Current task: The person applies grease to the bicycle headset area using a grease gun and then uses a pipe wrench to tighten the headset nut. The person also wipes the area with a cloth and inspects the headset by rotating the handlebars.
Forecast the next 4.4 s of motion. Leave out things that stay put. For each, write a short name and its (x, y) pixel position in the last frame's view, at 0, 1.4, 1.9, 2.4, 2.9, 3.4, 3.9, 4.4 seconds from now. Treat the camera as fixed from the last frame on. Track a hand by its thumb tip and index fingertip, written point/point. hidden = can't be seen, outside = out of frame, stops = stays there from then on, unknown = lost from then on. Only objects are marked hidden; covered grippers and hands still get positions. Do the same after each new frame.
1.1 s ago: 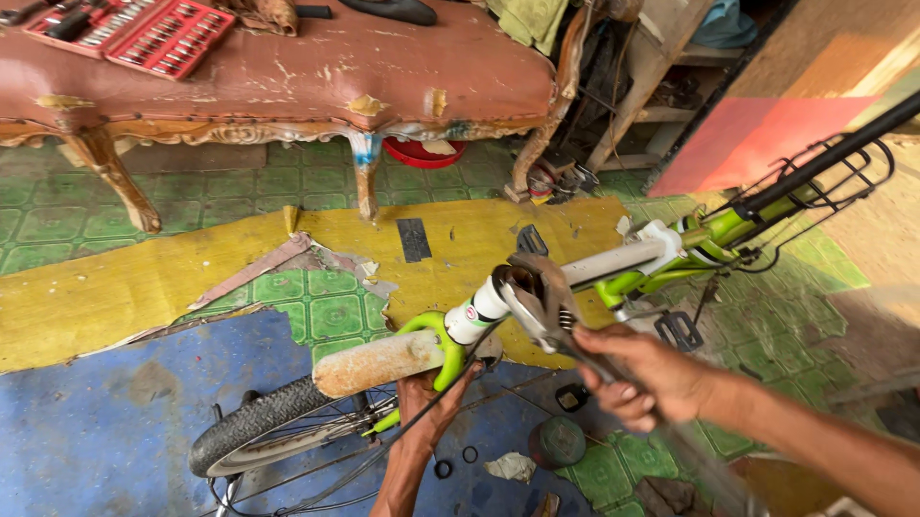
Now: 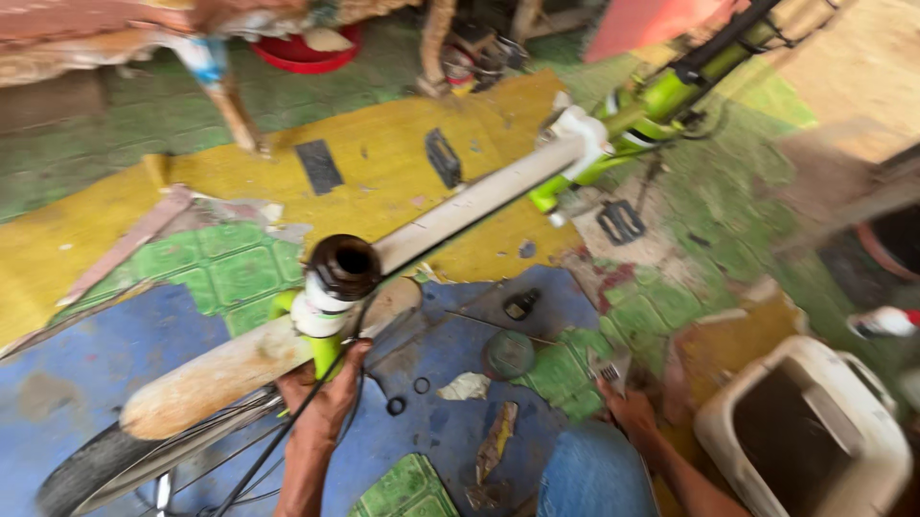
green and white folding bicycle: (482, 201) (523, 228) (506, 255) (517, 225) (486, 198) (461, 176) (427, 152) (433, 152)
large adjustable wrench: (615, 382) hidden (534, 398) hidden hidden hidden hidden hidden
left hand: (365, 344)/(344, 331) (400, 366)/(389, 354) (404, 357)/(390, 341) (398, 361)/(383, 347) (378, 337)/(359, 322) (351, 318)/(341, 337) (318, 304)/(298, 336) (318, 323)/(281, 322)
right hand: (584, 361)/(593, 398) (437, 386)/(433, 349) (473, 218)/(465, 174) (545, 261)/(488, 211) (515, 165)/(469, 156) (490, 138)/(446, 130) (446, 118)/(406, 104) (457, 113)/(413, 100)

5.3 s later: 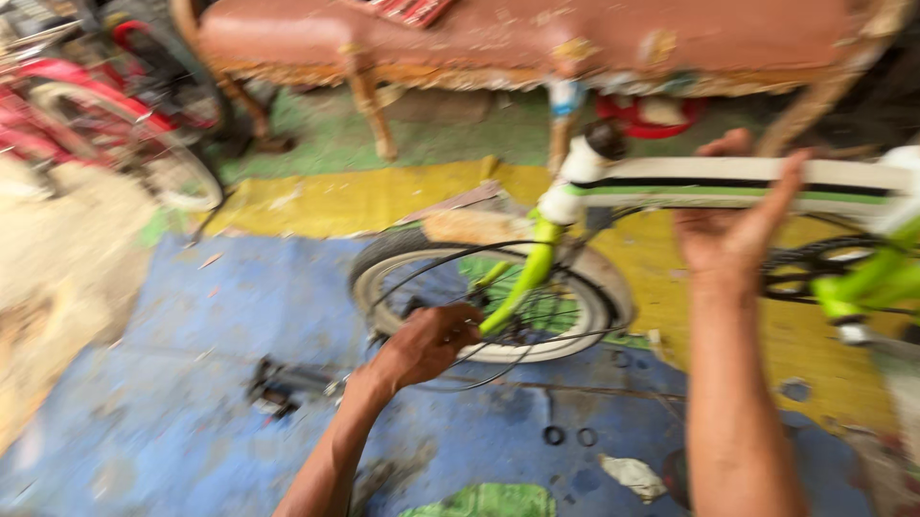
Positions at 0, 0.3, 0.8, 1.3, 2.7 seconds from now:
green and white folding bicycle: (740, 182) (712, 185) (747, 189) (737, 189) (738, 190)
left hand: (474, 331)/(479, 318) (368, 375)/(379, 362) (384, 407)/(392, 392) (496, 360)/(489, 327) (494, 364)/(475, 331)

